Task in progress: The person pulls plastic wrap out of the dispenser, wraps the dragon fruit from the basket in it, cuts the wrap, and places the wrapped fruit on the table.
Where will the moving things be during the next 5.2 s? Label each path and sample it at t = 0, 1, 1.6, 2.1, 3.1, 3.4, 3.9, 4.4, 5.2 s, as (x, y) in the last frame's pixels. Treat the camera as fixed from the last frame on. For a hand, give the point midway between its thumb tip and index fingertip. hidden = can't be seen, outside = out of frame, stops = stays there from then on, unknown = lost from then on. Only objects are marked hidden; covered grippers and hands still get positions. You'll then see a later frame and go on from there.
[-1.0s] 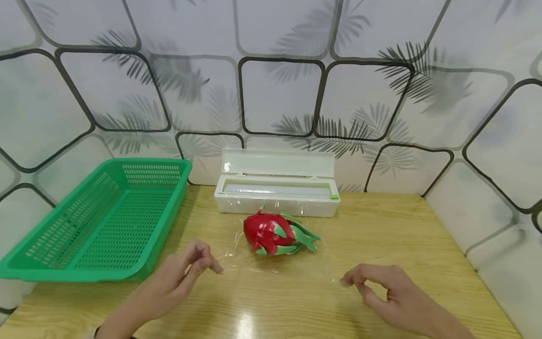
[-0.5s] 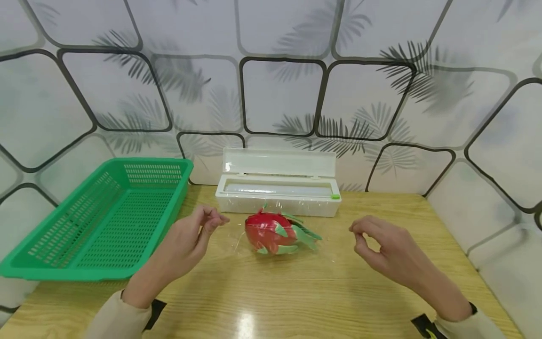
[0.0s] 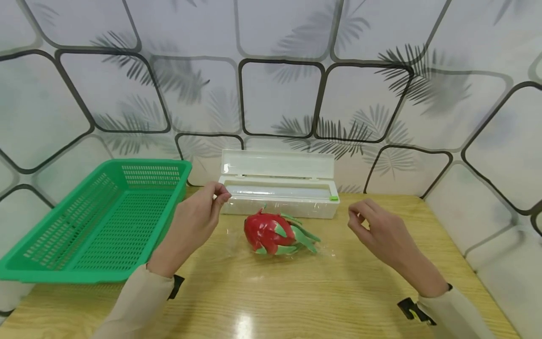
left hand: (227, 196) (238, 208) (233, 198) (263, 234) (265, 226) (254, 216) (226, 225) (238, 226) (260, 200)
right hand: (351, 217) (332, 214) (335, 215) (313, 238) (308, 239) (316, 236) (319, 230) (317, 234) (299, 212)

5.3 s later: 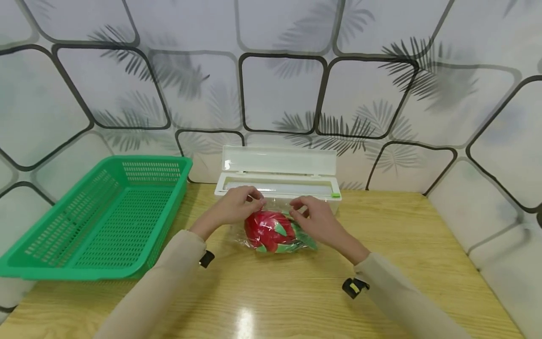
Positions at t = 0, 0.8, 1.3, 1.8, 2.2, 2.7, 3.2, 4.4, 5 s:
clear plastic wrap sheet: (276, 226) (276, 229) (274, 227) (278, 227) (281, 226) (284, 233) (287, 234) (293, 233) (293, 233)
left hand: (263, 201) (258, 197) (260, 202) (257, 201) (249, 187) (288, 212) (289, 215) (331, 198) (334, 197)
right hand: (291, 209) (278, 208) (277, 208) (289, 202) (306, 209) (295, 225) (311, 217) (328, 197) (329, 196)

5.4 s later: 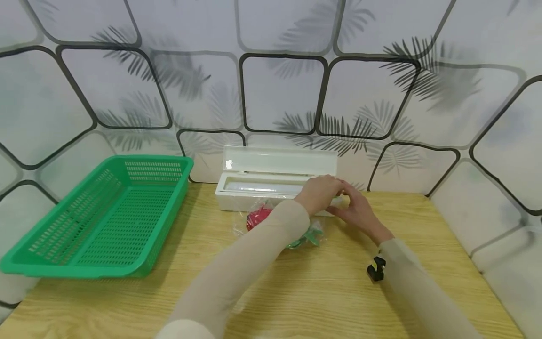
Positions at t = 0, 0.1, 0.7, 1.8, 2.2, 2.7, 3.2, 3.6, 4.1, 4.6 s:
small green cutter slider: (337, 194) (337, 194) (322, 192) (317, 192) (315, 192) (314, 193) (313, 193) (312, 193) (311, 193) (308, 193)
left hand: (335, 197) (334, 197) (318, 194) (315, 194) (313, 194) (312, 195) (312, 194) (311, 194) stops

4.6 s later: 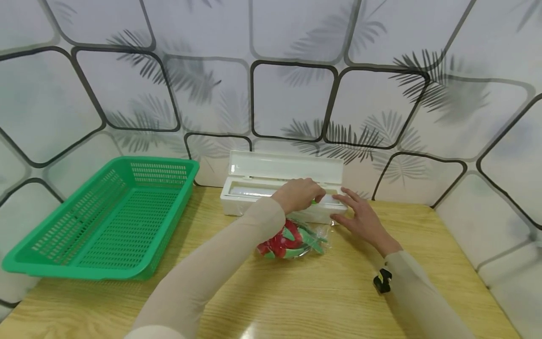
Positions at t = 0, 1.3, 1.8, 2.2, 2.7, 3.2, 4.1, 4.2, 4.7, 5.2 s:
small green cutter slider: (314, 200) (311, 199) (307, 200) (303, 198) (301, 198) (299, 198) (296, 198) stops
left hand: (314, 201) (309, 201) (306, 200) (303, 200) (299, 200) (299, 200) (296, 200) stops

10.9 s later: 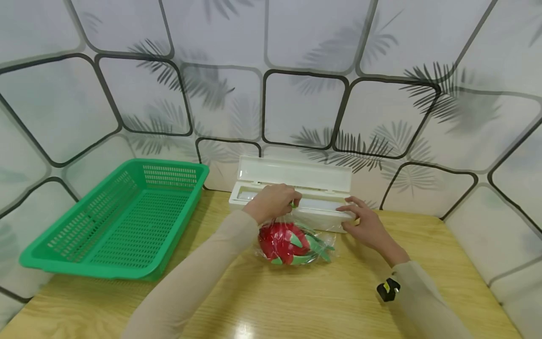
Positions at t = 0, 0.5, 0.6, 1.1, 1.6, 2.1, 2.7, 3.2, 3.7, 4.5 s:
small green cutter slider: (293, 203) (292, 203) (292, 203) (291, 203) (289, 202) (287, 202) (285, 201) stops

